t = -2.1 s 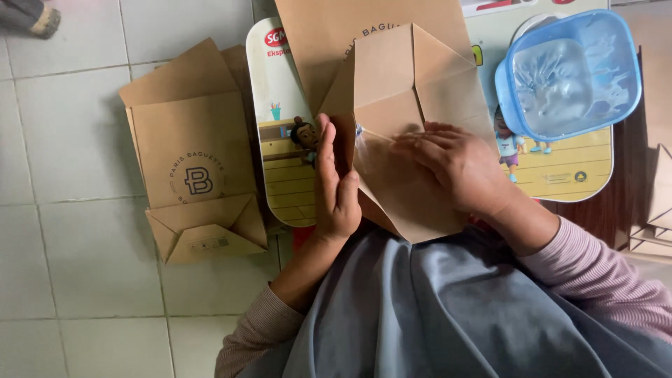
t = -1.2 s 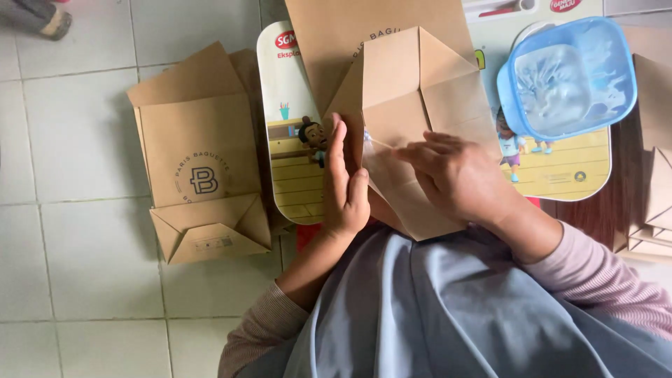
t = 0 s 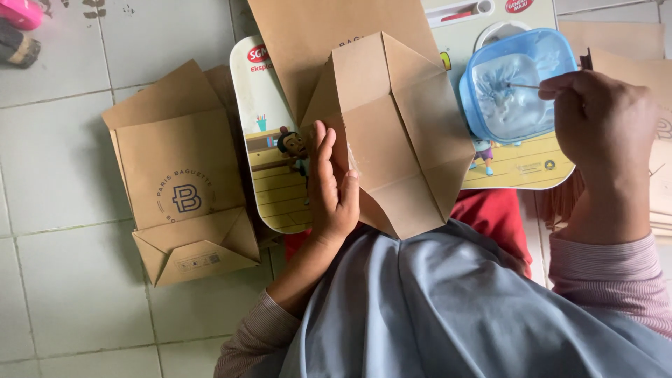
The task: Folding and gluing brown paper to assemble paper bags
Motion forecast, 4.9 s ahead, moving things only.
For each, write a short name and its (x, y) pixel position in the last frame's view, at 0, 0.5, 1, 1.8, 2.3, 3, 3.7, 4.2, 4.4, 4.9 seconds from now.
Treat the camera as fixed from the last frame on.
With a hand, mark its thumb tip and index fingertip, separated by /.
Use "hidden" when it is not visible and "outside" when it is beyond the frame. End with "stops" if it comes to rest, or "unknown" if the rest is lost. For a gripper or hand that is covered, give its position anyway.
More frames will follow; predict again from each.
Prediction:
thin glue applicator stick: (530, 87) (403, 137) (412, 173) (414, 178) (397, 140) (392, 136) (551, 91) (548, 87) (551, 86) (435, 137)
left hand: (348, 170)/(330, 132) (349, 171)/(332, 133) (351, 171)/(334, 132) (351, 170)/(336, 131) (351, 169)/(336, 131) (362, 166)/(346, 134) (361, 148)/(362, 129) (357, 125)/(382, 106) (359, 119)/(397, 95) (371, 108)/(414, 85)
right hand: (572, 88)/(544, 89) (431, 146)/(416, 142) (436, 182)/(431, 183) (441, 196)/(429, 189) (420, 154)/(415, 147) (412, 151)/(415, 146) (588, 105)/(580, 103) (578, 101)/(565, 104) (589, 98)/(575, 97) (453, 143)/(464, 162)

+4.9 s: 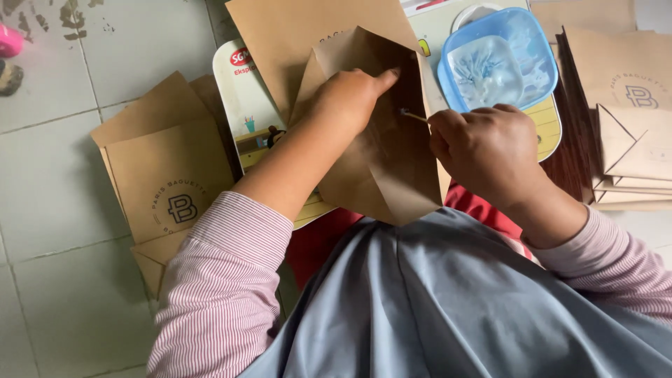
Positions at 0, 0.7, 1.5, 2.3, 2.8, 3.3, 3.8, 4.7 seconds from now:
thin glue applicator stick: (422, 119) (407, 97) (415, 109) (531, 59) (410, 104) (538, 63) (521, 77) (469, 58)
left hand: (357, 97)/(397, 71) (360, 96)/(404, 61) (355, 97)/(403, 62) (357, 99)/(404, 59) (360, 95)/(404, 58) (339, 104)/(386, 68) (358, 115)/(393, 82) (391, 155)/(373, 121)
right hand: (440, 123)/(453, 140) (420, 95)/(443, 115) (424, 114)/(441, 121) (568, 64)/(556, 67) (421, 98)/(446, 125) (580, 69)/(565, 95) (555, 78)/(546, 82) (506, 65)/(499, 64)

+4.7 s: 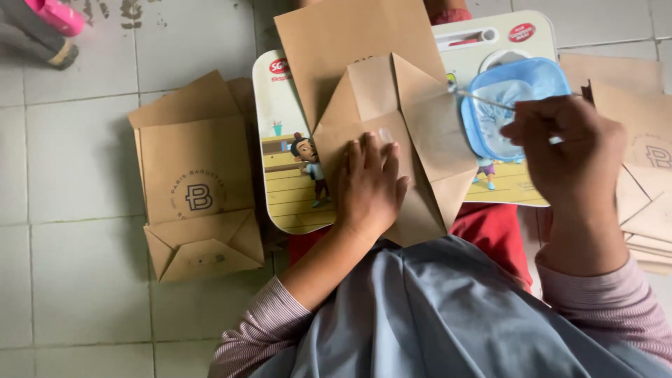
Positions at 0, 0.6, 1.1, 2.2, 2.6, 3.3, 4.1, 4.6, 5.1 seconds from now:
brown Paris Baguette paper bag: (378, 116) (371, 110) (367, 105) (363, 104) (363, 104) (368, 106) (376, 107) stops
thin glue applicator stick: (491, 102) (358, 102) (342, 114) (390, 74) (364, 82) (377, 70) (515, 102) (565, 76) (436, 89)
blue plastic glue container: (514, 107) (514, 107) (514, 107) (514, 107) (514, 107) (514, 107) (514, 111) (544, 89) (544, 82)
left hand: (406, 179)/(393, 146) (364, 167)/(376, 137) (360, 164)/(369, 143) (357, 165)/(365, 136) (359, 166)/(367, 134) (361, 170)/(369, 137) (412, 159)/(396, 113) (423, 162)/(393, 110) (418, 164)/(396, 109)
right hand: (525, 113)/(519, 112) (378, 104)/(383, 107) (361, 124)/(364, 119) (413, 79)/(411, 87) (388, 87)/(386, 90) (404, 77)/(395, 73) (541, 108)/(532, 113) (607, 88)/(589, 81) (455, 97)/(455, 98)

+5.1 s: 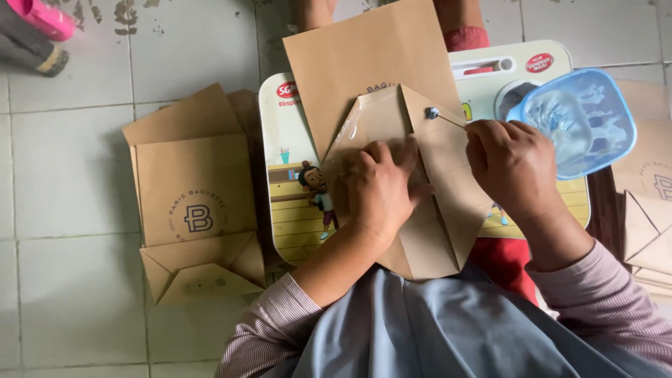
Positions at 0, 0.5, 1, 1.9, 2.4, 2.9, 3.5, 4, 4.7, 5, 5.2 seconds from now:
thin glue applicator stick: (455, 123) (415, 101) (479, 125) (426, 101) (433, 97) (418, 97) (378, 113) (340, 156) (365, 126) (377, 106) (381, 100)
left hand: (431, 196)/(411, 139) (424, 194)/(400, 163) (432, 189)/(407, 140) (429, 191)/(406, 142) (429, 191)/(406, 142) (431, 191)/(404, 141) (424, 190)/(407, 139) (405, 174)/(371, 156) (422, 191)/(393, 161) (428, 195)/(407, 141) (408, 188)/(386, 158)
right hand: (475, 132)/(475, 134) (437, 106)/(441, 113) (511, 130)/(505, 143) (462, 102)/(449, 109) (466, 95)/(457, 103) (449, 92)/(442, 101) (410, 116)/(407, 122) (364, 157)/(362, 148) (392, 125)/(392, 127) (404, 106)/(404, 109) (406, 105)/(405, 106)

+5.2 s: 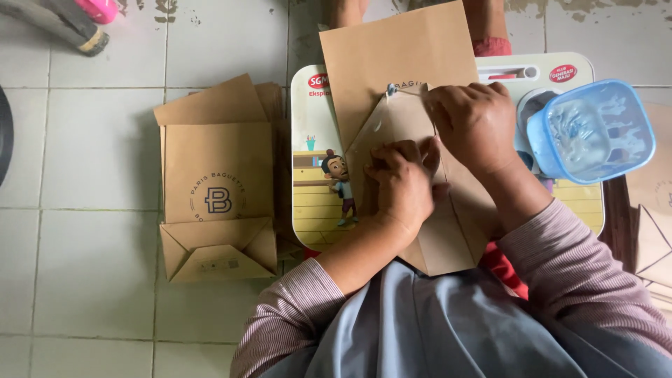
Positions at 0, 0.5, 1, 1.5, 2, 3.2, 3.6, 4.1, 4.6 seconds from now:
thin glue applicator stick: (414, 93) (595, 136) (386, 153) (381, 141) (491, 108) (627, 160) (640, 167) stops
left hand: (428, 184)/(411, 153) (444, 186)/(439, 140) (435, 182)/(410, 151) (441, 181)/(402, 150) (439, 183)/(443, 144) (380, 170)/(373, 113) (379, 168)/(377, 112) (390, 183)/(390, 161) (396, 182)/(392, 161)
right hand: (436, 101)/(435, 102) (634, 149)/(623, 150) (404, 155)/(403, 146) (400, 144)/(403, 139) (525, 106)/(517, 108) (648, 163)/(647, 144) (502, 154)/(510, 125) (466, 175)/(455, 156) (463, 167)/(447, 158)

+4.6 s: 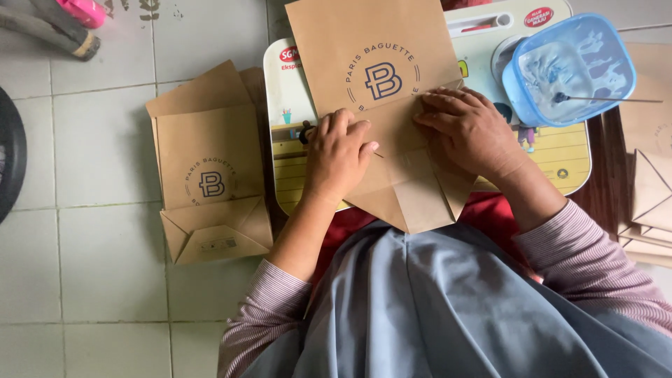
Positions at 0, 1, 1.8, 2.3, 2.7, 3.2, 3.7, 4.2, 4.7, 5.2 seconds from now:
brown Paris Baguette paper bag: (386, 103) (388, 102) (369, 82) (371, 75) (367, 73) (367, 73) (364, 75) (361, 79) stops
thin glue applicator stick: (609, 100) (609, 100) (605, 98) (595, 97) (479, 142) (485, 110) (487, 165) (486, 167) (455, 187) (454, 184)
left hand: (372, 147)/(366, 127) (395, 157)/(399, 120) (422, 146)/(405, 97) (441, 159)/(448, 112) (442, 157)/(446, 113) (436, 161)/(446, 117) (439, 157)/(445, 112) (425, 146)/(444, 117) stops
right hand: (436, 123)/(420, 117) (434, 156)/(431, 104) (622, 106)/(650, 86) (636, 84)/(640, 99) (494, 143)/(503, 138) (498, 111)/(503, 115) (499, 167)/(511, 165) (506, 157)/(510, 154) (472, 187)/(471, 186) (477, 182)/(480, 180)

